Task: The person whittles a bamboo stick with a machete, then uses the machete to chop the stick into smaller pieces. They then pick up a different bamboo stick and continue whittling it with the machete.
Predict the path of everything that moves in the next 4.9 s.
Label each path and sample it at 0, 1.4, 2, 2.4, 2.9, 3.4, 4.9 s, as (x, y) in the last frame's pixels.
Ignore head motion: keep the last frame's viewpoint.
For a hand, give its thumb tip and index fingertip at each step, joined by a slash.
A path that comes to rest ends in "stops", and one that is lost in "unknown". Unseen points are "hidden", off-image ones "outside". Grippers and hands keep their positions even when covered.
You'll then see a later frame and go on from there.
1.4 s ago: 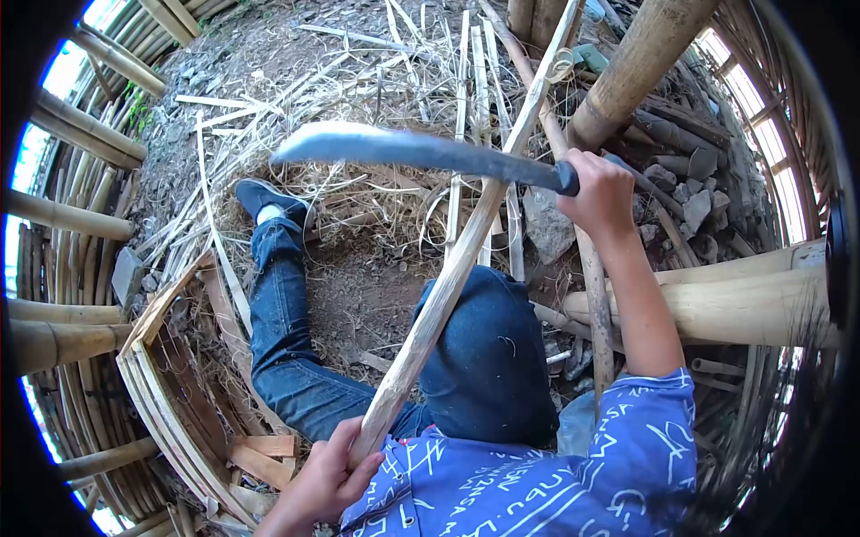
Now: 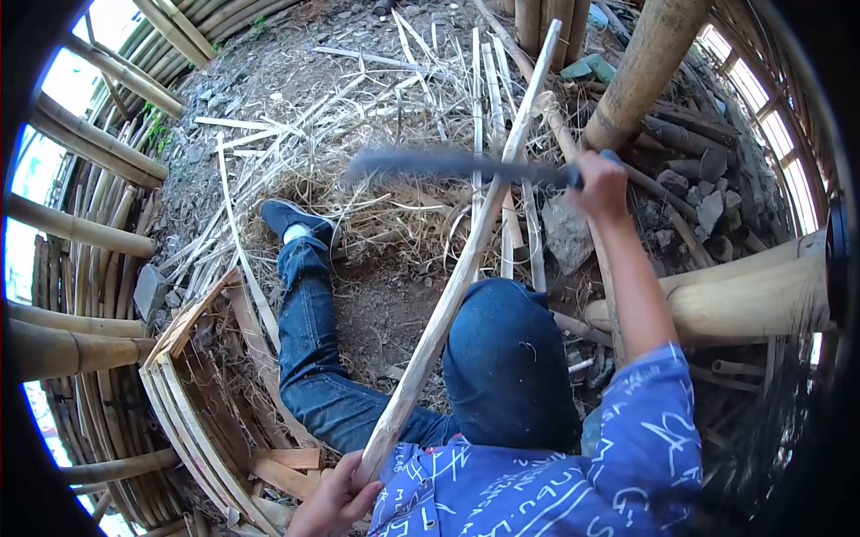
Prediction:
machete with dark handle: (484, 166) (585, 126) (479, 155) (547, 78) (576, 70) (495, 178) (504, 210)
long whittled bamboo stick: (473, 252) (483, 256) (473, 232) (472, 225) (485, 228) (499, 232) (477, 241)
left hand: (382, 480)/(376, 459) (360, 486)/(352, 469) (365, 460)/(357, 458) (363, 457)/(347, 465) (355, 452)/(337, 462) (366, 471)/(351, 471) (344, 463)/(328, 466)
right hand: (569, 172)/(575, 162) (606, 155)/(608, 156) (582, 195)/(583, 188) (614, 126)/(620, 130) (604, 162)/(605, 165) (602, 191)/(606, 180) (605, 215)/(608, 206)

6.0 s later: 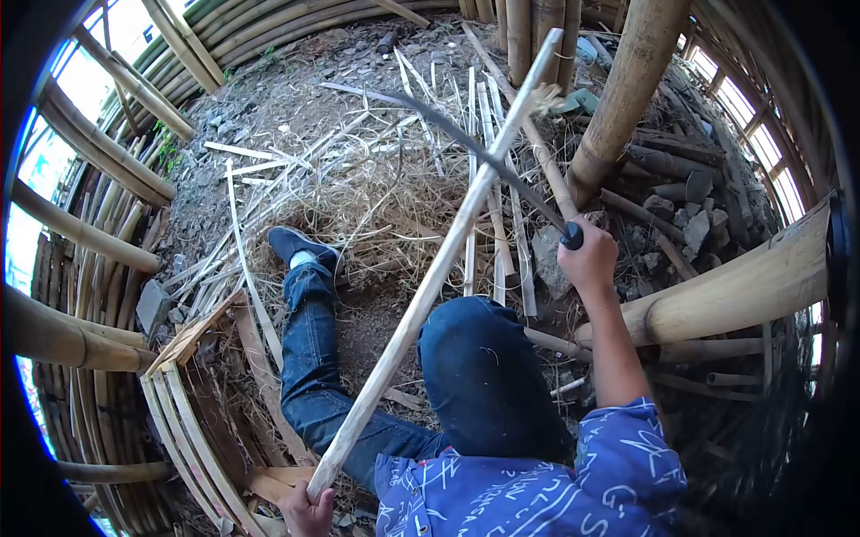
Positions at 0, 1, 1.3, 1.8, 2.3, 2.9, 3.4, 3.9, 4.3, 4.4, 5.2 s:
machete with dark handle: (484, 156) (483, 160) (487, 145) (480, 215) (489, 153) (443, 220) (496, 152) (509, 142) (482, 136) (492, 139) (304, 391)
long whittled bamboo stick: (445, 258) (421, 286) (419, 282) (423, 291) (407, 289) (387, 284) (412, 287) (403, 262) (342, 251) (324, 268) (250, 393)
left hand: (335, 490)/(323, 482) (326, 503)/(304, 516) (324, 500)/(304, 513) (327, 508)/(310, 500) (314, 504)/(296, 496) (310, 504)/(295, 499) (318, 495)/(295, 506) (336, 460)/(321, 472) (385, 412)/(385, 409) (383, 421)/(383, 410) (370, 501)/(369, 486)
right hand: (571, 230)/(575, 228) (559, 202)/(559, 200) (539, 219)/(539, 219) (559, 204)/(562, 201) (533, 222)/(535, 224) (529, 233)/(529, 225) (549, 198)/(550, 188) (508, 225)/(510, 220) (531, 290)/(545, 289) (544, 303)/(558, 302) (416, 476)/(422, 461)

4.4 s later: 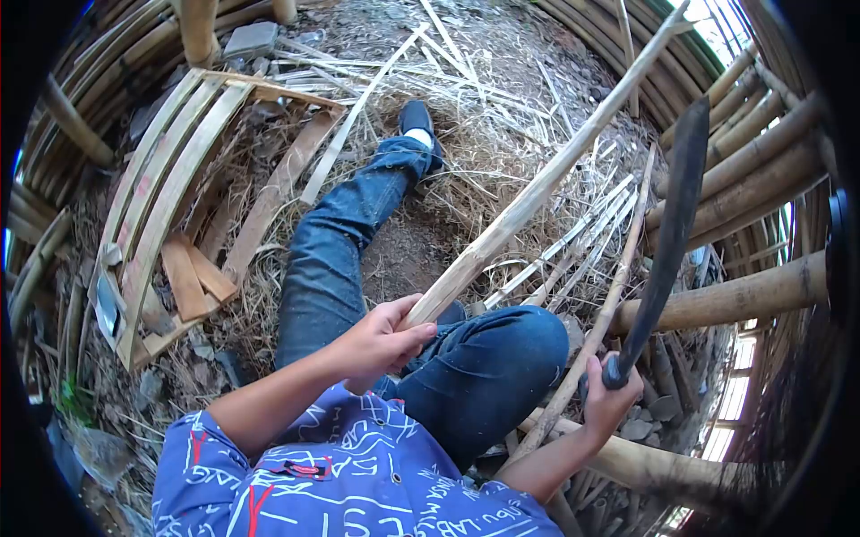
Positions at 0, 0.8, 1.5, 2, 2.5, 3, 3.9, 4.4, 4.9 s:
machete with dark handle: (671, 248) (438, 239) (452, 239) (373, 281) (337, 282) (356, 281) (347, 275) (392, 250) (487, 208)
long whittled bamboo stick: (540, 188) (427, 189) (473, 202) (466, 236) (390, 234) (397, 235) (408, 242) (416, 238) (440, 225)
left hand: (437, 325)/(436, 315) (350, 381)/(355, 365) (363, 357)/(353, 352) (367, 352)/(366, 335) (338, 338)/(337, 329) (339, 337)/(338, 335) (345, 340)/(343, 332) (346, 342)/(343, 336) (345, 358)/(338, 353)
right hand: (594, 356)/(601, 364) (422, 394)/(440, 385) (450, 347)/(449, 348) (441, 321)/(451, 314) (404, 300)/(410, 289) (424, 296)/(429, 284) (407, 305)/(415, 298) (453, 275)/(463, 269) (486, 296)/(490, 298)

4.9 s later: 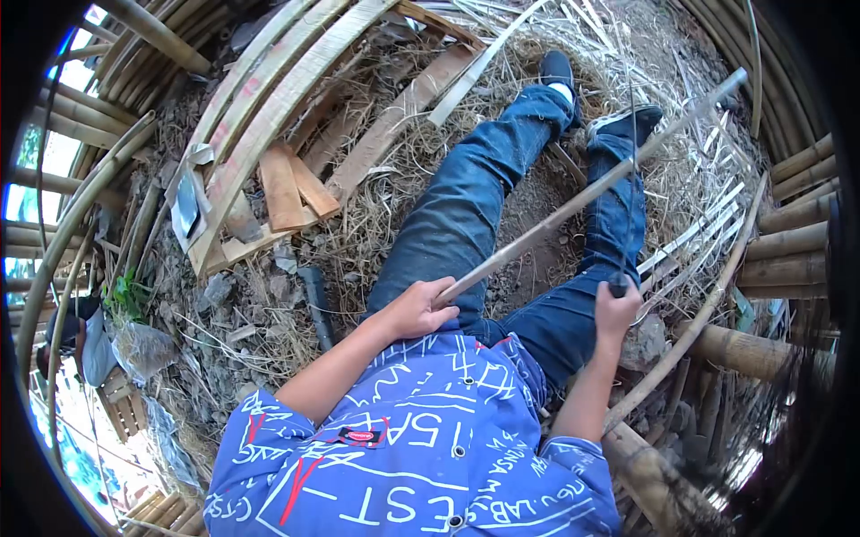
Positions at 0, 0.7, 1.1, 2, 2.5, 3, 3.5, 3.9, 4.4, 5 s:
machete with dark handle: (632, 188) (593, 240) (600, 276) (550, 127) (520, 152) (598, 109) (531, 158) (540, 149) (639, 117) (547, 129)
long whittled bamboo stick: (591, 192) (627, 118) (726, 116) (649, 102) (601, 115) (599, 119) (620, 135) (611, 130) stops
left hand: (457, 305)/(450, 298) (423, 335)/(418, 342) (451, 330)/(441, 329) (520, 203)/(511, 208) (493, 213)/(487, 212) (473, 231)/(463, 227) (479, 228)/(468, 221) (479, 222)/(469, 220) (483, 223)/(471, 217) (480, 217)/(470, 219)
right hand: (609, 277)/(611, 280) (578, 362)/(585, 362) (570, 389)/(575, 390) (584, 194)/(595, 214) (566, 195)/(598, 205) (632, 165)/(656, 191) (575, 195)/(607, 203) (586, 186)/(619, 194) (662, 171)/(682, 197) (586, 174)/(616, 192)

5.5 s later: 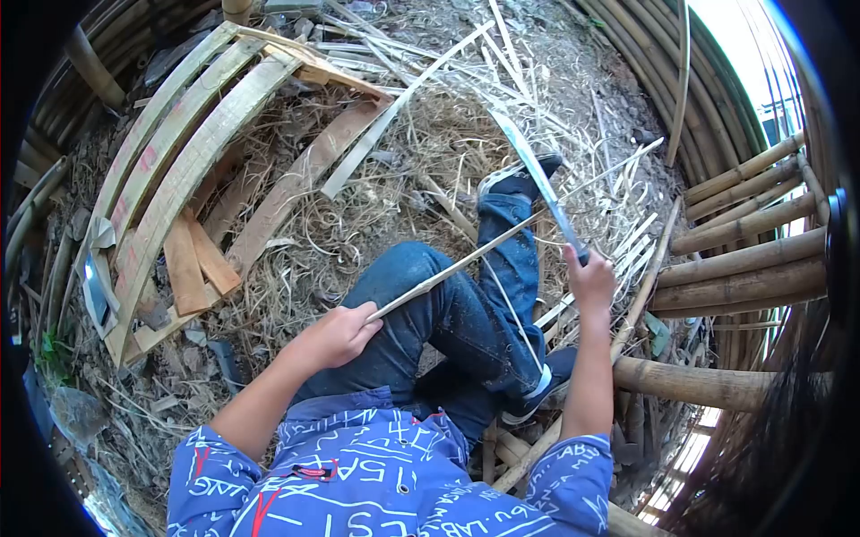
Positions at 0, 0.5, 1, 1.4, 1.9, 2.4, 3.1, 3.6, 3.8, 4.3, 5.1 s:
machete with dark handle: (544, 188) (404, 235) (447, 234) (452, 232) (479, 208) (452, 222) (441, 254) (444, 240) (417, 263) (421, 262) (476, 234)
long whittled bamboo stick: (517, 228) (521, 220) (517, 217) (517, 218) (516, 217) (526, 212) (523, 212) (516, 205) (513, 214) (517, 210) (531, 200)
right hand: (564, 243)/(581, 263) (450, 288)/(481, 293) (491, 282)/(525, 282) (492, 287)/(526, 287) (516, 262)/(544, 273) (477, 294)/(494, 295) (493, 298)/(506, 292) (489, 301)/(498, 300) (472, 302)/(482, 299) (479, 306)/(488, 299) (514, 285)/(524, 282)

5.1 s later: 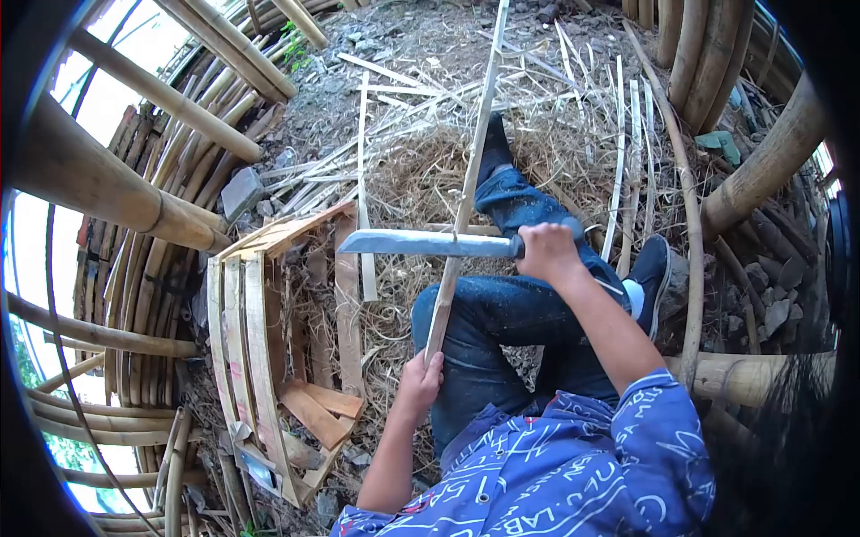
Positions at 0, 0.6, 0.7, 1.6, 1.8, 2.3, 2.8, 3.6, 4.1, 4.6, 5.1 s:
machete with dark handle: (457, 244) (458, 212) (439, 261) (449, 253) (495, 163) (501, 154) (510, 146) (548, 128) (558, 121) (582, 104) (603, 98)
long whittled bamboo stick: (470, 181) (473, 177) (475, 178) (482, 174) (485, 187) (492, 185) (492, 173) (519, 182) (519, 179) (546, 178) (543, 192)
left hand: (440, 350)/(442, 361) (441, 350)/(441, 362) (440, 352)/(441, 365) (440, 355)/(441, 361) (438, 357)/(439, 364) (440, 355)/(441, 360) (441, 352)/(441, 358) (443, 360)/(443, 361) (442, 359)/(439, 362) (438, 368)/(435, 370) (437, 389)/(433, 391)
right hand: (522, 250)/(529, 240) (529, 241)/(534, 231) (517, 260)/(521, 249) (520, 254)/(521, 244) (548, 188)/(553, 182) (556, 182)/(560, 174) (565, 171)/(567, 163) (600, 161)/(602, 157) (603, 149)/(608, 146) (628, 141)/(635, 135) (653, 123)/(657, 116)

